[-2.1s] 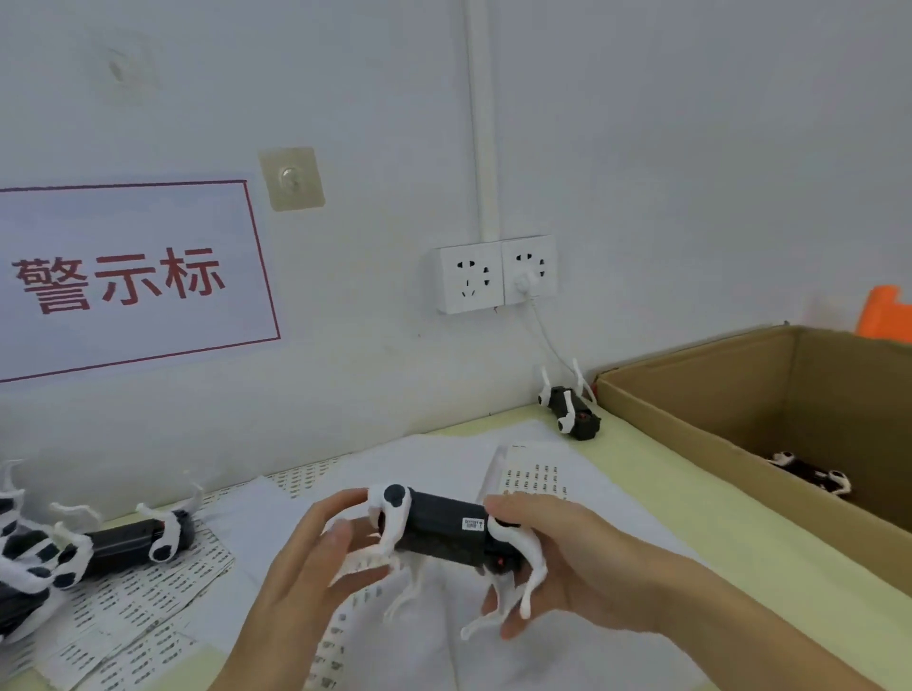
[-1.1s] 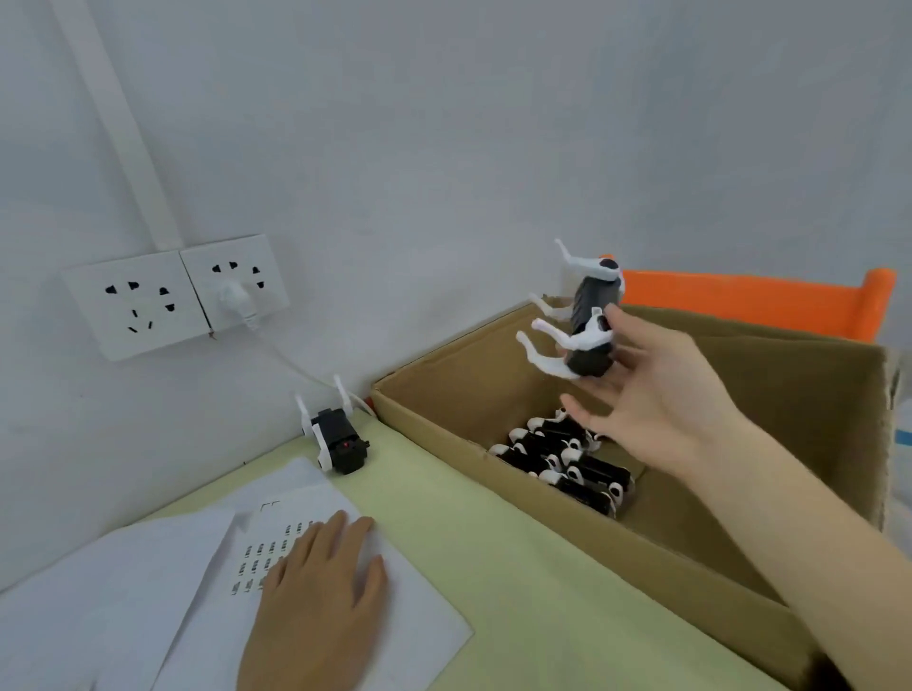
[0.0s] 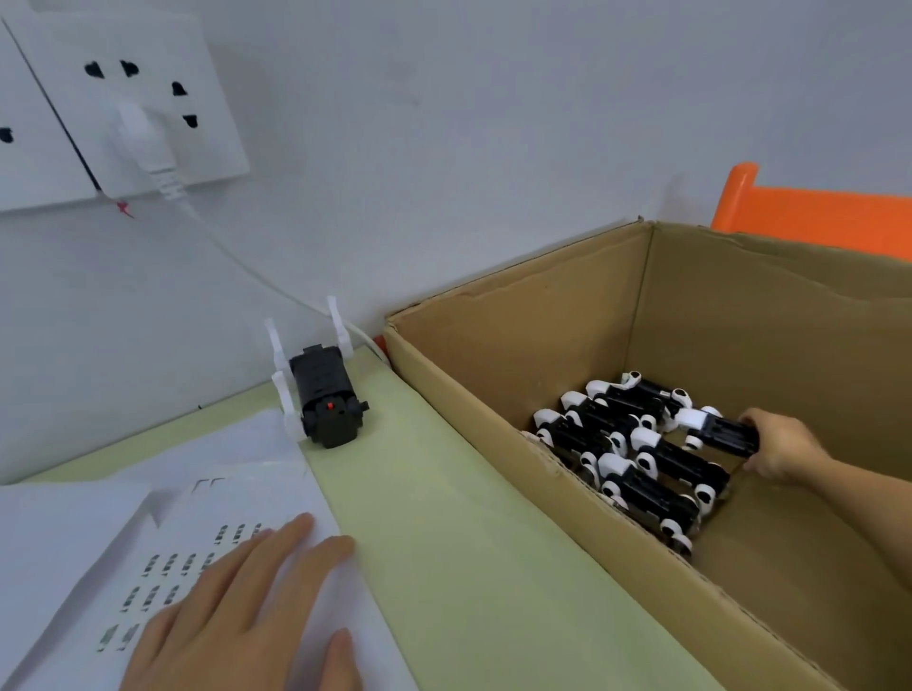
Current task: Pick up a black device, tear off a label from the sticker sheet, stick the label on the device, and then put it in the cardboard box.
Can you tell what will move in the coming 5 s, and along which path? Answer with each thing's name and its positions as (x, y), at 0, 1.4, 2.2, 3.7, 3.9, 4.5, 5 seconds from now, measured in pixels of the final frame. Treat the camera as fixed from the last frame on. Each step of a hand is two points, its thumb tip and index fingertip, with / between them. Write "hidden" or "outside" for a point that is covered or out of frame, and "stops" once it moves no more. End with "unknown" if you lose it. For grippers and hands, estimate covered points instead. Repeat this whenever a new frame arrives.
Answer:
black robot dog with white legs: (721, 433) (715, 458) hidden hidden hidden hidden hidden
left hand: (364, 668)/(378, 575) (294, 620)/(351, 502) outside unknown
right hand: (750, 463)/(741, 432) (714, 355)/(671, 321) outside outside outside outside outside

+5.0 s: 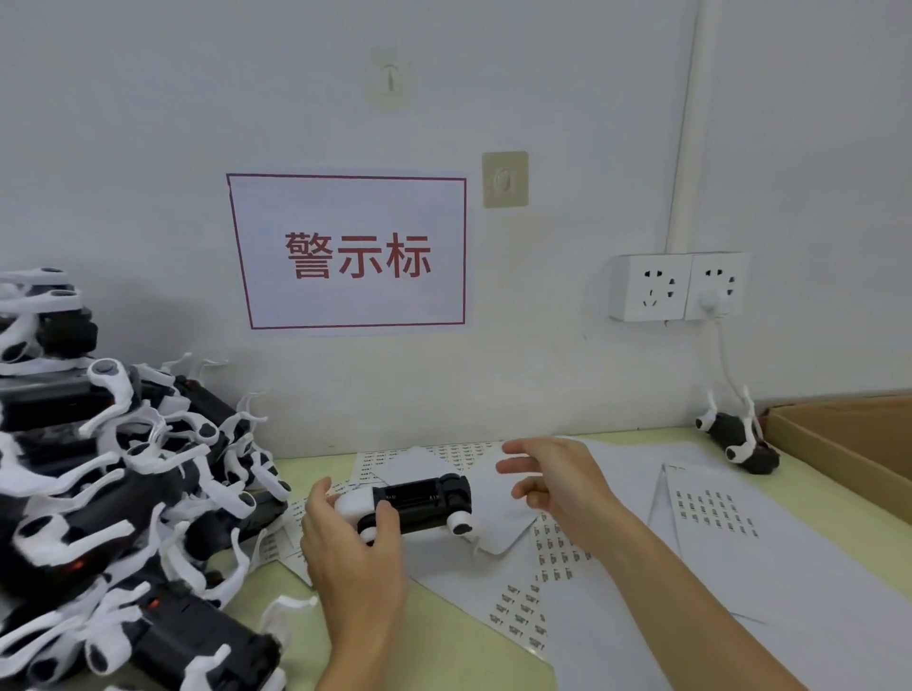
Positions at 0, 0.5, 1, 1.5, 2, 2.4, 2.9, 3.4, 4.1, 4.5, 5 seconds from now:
black robot dog with white legs: (409, 506) (411, 507) (387, 490) (388, 504) (357, 521) stops
glossy white sticker sheet: (577, 596) (577, 596) (577, 596) (577, 596) (577, 596) (577, 596) (590, 580) (578, 570) (585, 578) (584, 581) (594, 586)
left hand: (380, 501)/(335, 479) (433, 531)/(418, 490) (374, 526)/(377, 467) (395, 516)/(379, 450) (573, 591)/(563, 531) (570, 599)/(558, 554) (571, 582)/(554, 535) (534, 537)/(550, 546) (541, 545)/(550, 572) (542, 543)/(548, 562) (555, 557)/(572, 562)
right hand: (523, 449)/(504, 450) (624, 531)/(600, 523) (593, 557)/(574, 528) (589, 562)/(580, 514) (590, 562)/(580, 518) (592, 559)/(587, 505) (588, 564)/(605, 496) (570, 549)/(589, 503) (567, 571)/(556, 559) (572, 571)/(557, 560) (574, 567)/(560, 563)

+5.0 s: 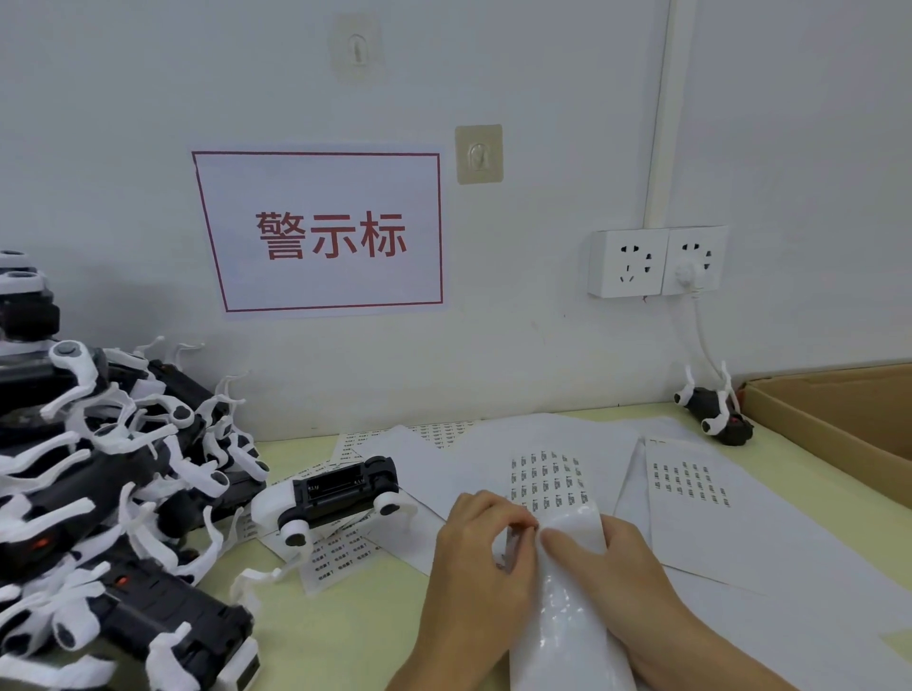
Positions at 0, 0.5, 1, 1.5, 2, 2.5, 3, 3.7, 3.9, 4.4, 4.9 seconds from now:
glossy white sticker sheet: (561, 553) (559, 555) (556, 559) (549, 560) (549, 558) (544, 556) (541, 553) (531, 571) stops
left hand: (525, 527)/(540, 530) (539, 537)/(541, 535) (532, 539)/(529, 546) (517, 528)/(524, 540) (521, 513)/(526, 523) (490, 498)/(507, 510) (482, 497)/(498, 496) (512, 524)/(525, 529) (516, 525)/(527, 531) (529, 533)/(513, 495) (530, 534)/(525, 502)
right hand: (543, 536)/(530, 532) (535, 537)/(522, 531) (528, 544)/(513, 533) (538, 545)/(519, 533) (538, 543)/(518, 532) (534, 544)/(517, 542) (537, 522)/(530, 514) (539, 509)/(584, 559) (536, 520)/(554, 536) (537, 536)/(528, 541) (531, 535)/(532, 550)

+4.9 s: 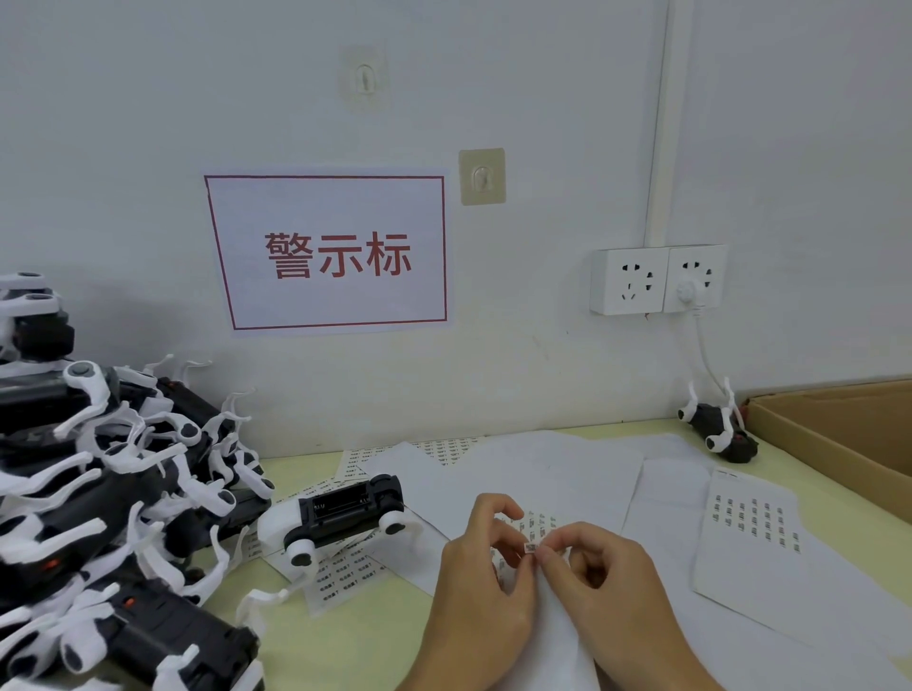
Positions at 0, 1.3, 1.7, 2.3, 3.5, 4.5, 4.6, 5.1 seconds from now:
black robot dog with white legs: (336, 513) (346, 494) (435, 503) (460, 544) (456, 551) stops
small white label: (530, 547) hidden hidden (577, 570) hidden (479, 509) (477, 509) (471, 513)
left hand: (534, 554)/(530, 522) (354, 495)/(358, 468) (452, 484)/(433, 444) (481, 517)/(473, 475) (466, 517)/(477, 475) stops
right hand: (536, 555)/(537, 570) (553, 548)/(552, 555) (561, 541)/(556, 548) (567, 536)/(561, 547) (548, 551)/(547, 560) (472, 493)/(477, 500) (473, 494)/(479, 507) (470, 494)/(478, 511)

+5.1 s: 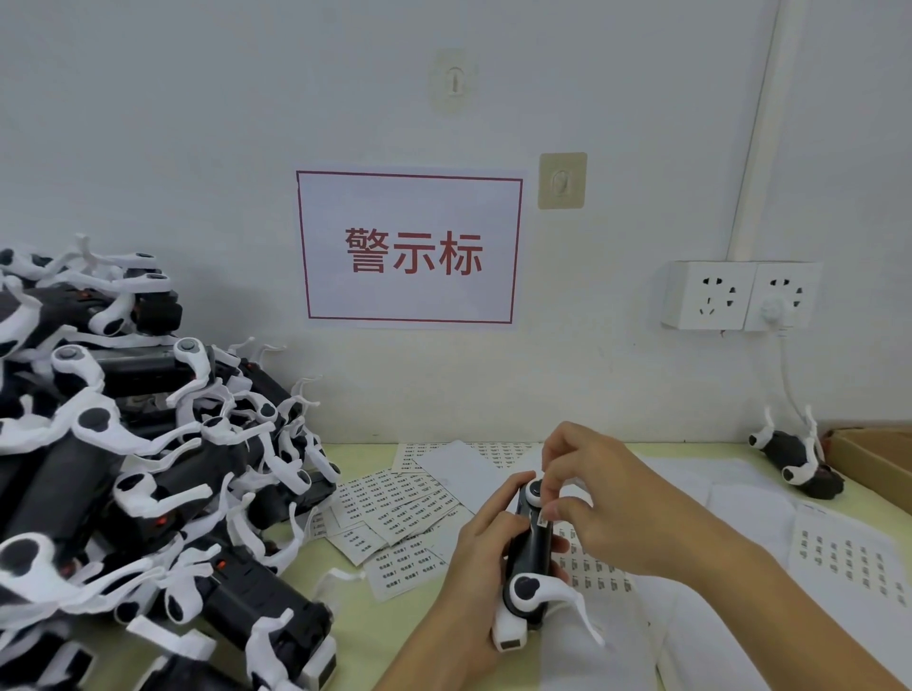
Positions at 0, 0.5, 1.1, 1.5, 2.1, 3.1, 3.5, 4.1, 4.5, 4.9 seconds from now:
left hand: (535, 530)/(549, 480) (543, 529)/(548, 479) (537, 537)/(558, 479) (535, 535)/(555, 479) (558, 532)/(548, 472) (545, 529)/(543, 472) (540, 530)/(544, 479) (540, 520)/(537, 471) stops
right hand: (540, 501)/(552, 519) (538, 500)/(549, 518) (537, 502)/(544, 516) (539, 500)/(549, 517) (539, 497)/(548, 515) (526, 492)/(527, 501) (527, 487)/(527, 494) (524, 491)/(533, 495) (554, 486)/(533, 494) (560, 503)/(501, 507)

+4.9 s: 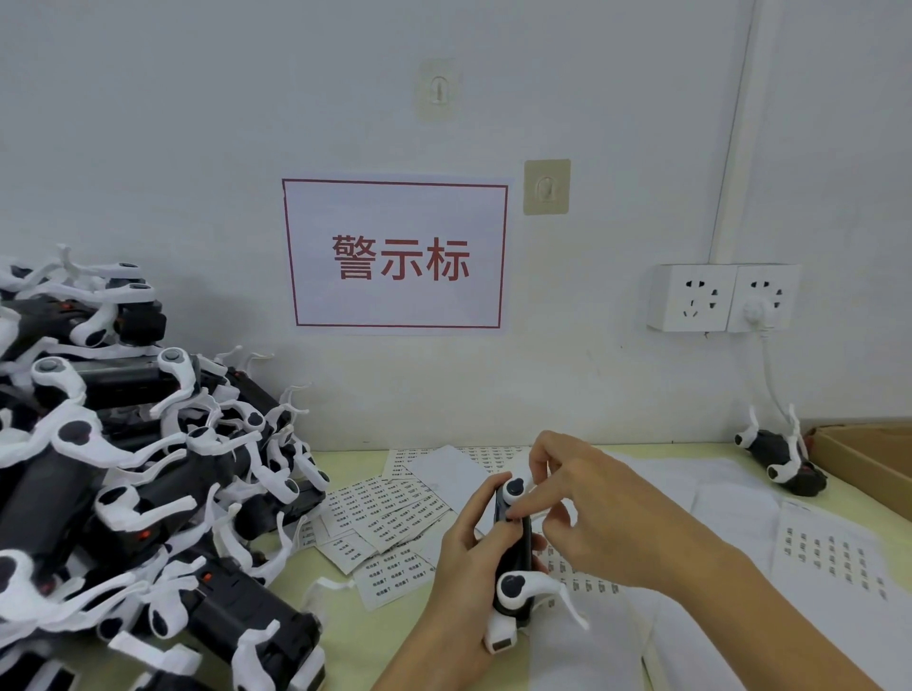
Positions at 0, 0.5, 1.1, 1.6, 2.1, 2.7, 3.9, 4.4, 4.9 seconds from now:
left hand: (525, 523)/(523, 478) (522, 520)/(522, 476) (513, 520)/(510, 471) (527, 531)/(526, 475) (531, 549)/(541, 479) (528, 545)/(535, 477) (539, 533)/(539, 479) stops
right hand: (548, 506)/(490, 512) (561, 504)/(498, 511) (567, 498)/(490, 504) (520, 488)/(502, 445) (518, 512)/(500, 483) (529, 530)/(503, 485) (524, 521)/(501, 493) (523, 517)/(499, 491) (522, 525)/(491, 492)

